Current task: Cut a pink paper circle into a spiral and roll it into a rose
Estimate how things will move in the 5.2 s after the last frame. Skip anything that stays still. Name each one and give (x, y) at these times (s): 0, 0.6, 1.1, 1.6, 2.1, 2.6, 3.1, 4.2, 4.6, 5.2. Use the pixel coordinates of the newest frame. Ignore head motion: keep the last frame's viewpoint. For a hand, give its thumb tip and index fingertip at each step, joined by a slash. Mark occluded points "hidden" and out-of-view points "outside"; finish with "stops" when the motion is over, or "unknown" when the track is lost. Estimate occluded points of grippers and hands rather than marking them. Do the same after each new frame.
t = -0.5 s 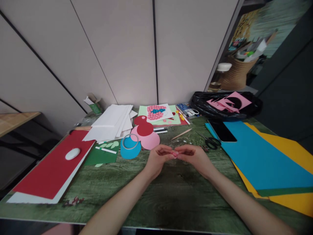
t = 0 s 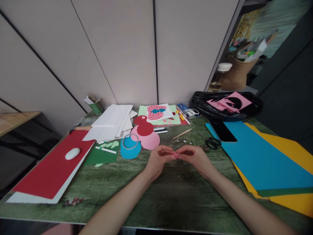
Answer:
right hand: (176, 157)/(176, 154) (178, 154)/(175, 151) (178, 153)/(176, 152) (178, 153)/(175, 152) (177, 154)/(175, 152) (177, 155)/(174, 150) (177, 154)/(175, 153) (181, 158)/(178, 161) (181, 159)/(180, 162) (182, 161)/(181, 163)

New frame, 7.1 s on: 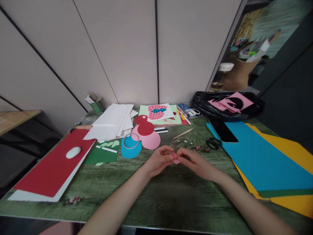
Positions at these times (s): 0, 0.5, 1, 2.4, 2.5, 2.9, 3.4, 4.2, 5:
small white tape backing scrap: hidden hidden hidden (178, 154) (178, 154) (195, 133) hidden hidden hidden
right hand: (178, 158)/(179, 162) (178, 158)/(179, 161) (178, 156)/(179, 162) (179, 151)/(180, 156) (179, 151)/(180, 156) (201, 131)/(199, 134) unknown

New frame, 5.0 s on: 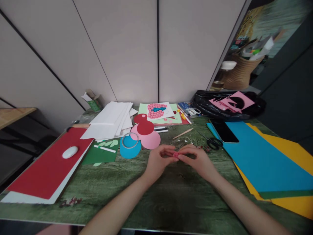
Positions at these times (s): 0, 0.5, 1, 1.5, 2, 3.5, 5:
left hand: (179, 160)/(174, 149) (176, 155)/(176, 152) (176, 155)/(175, 151) (176, 155)/(176, 151) (173, 160)/(180, 155) (177, 159)/(170, 145) (180, 161)/(170, 145)
right hand: (179, 156)/(177, 156) (179, 156)/(176, 152) (182, 156)/(178, 149) (184, 154)/(181, 152) (183, 161)/(177, 156) (183, 158)/(184, 156) (184, 160)/(181, 159)

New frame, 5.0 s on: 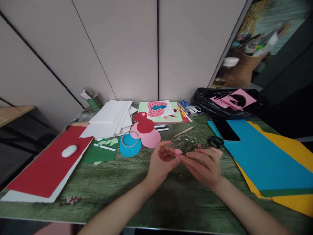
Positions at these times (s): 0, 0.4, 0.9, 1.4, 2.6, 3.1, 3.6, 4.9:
left hand: (181, 160)/(171, 144) (182, 161)/(172, 144) (180, 159)/(175, 146) (177, 155)/(174, 147) (173, 155)/(176, 150) (179, 157)/(175, 146) (180, 160)/(179, 148) (176, 156)/(177, 150)
right hand: (184, 159)/(182, 158) (185, 159)/(181, 157) (185, 158)/(181, 157) (184, 157)/(182, 157) (180, 155)/(179, 153) (179, 156)/(182, 153) (180, 158)/(183, 162) (178, 156)/(173, 154)

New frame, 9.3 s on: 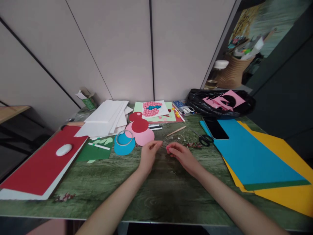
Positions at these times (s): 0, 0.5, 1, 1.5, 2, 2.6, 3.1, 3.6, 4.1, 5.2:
left hand: (161, 142)/(163, 142) (167, 152)/(164, 143) (167, 153)/(162, 142) (167, 152)/(165, 146) (167, 154)/(164, 149) (165, 154)/(163, 145) (165, 155)/(167, 151) (166, 155)/(166, 151) (167, 155)/(168, 152) (169, 154)/(166, 149)
right hand: (170, 148)/(167, 148) (168, 151)/(166, 148) (168, 153)/(168, 148) (167, 153)/(165, 150) (170, 154)/(166, 151) (172, 153)/(168, 150) (173, 154)/(170, 154) (173, 154)/(171, 154) (173, 152)/(172, 154) (167, 155)/(166, 150)

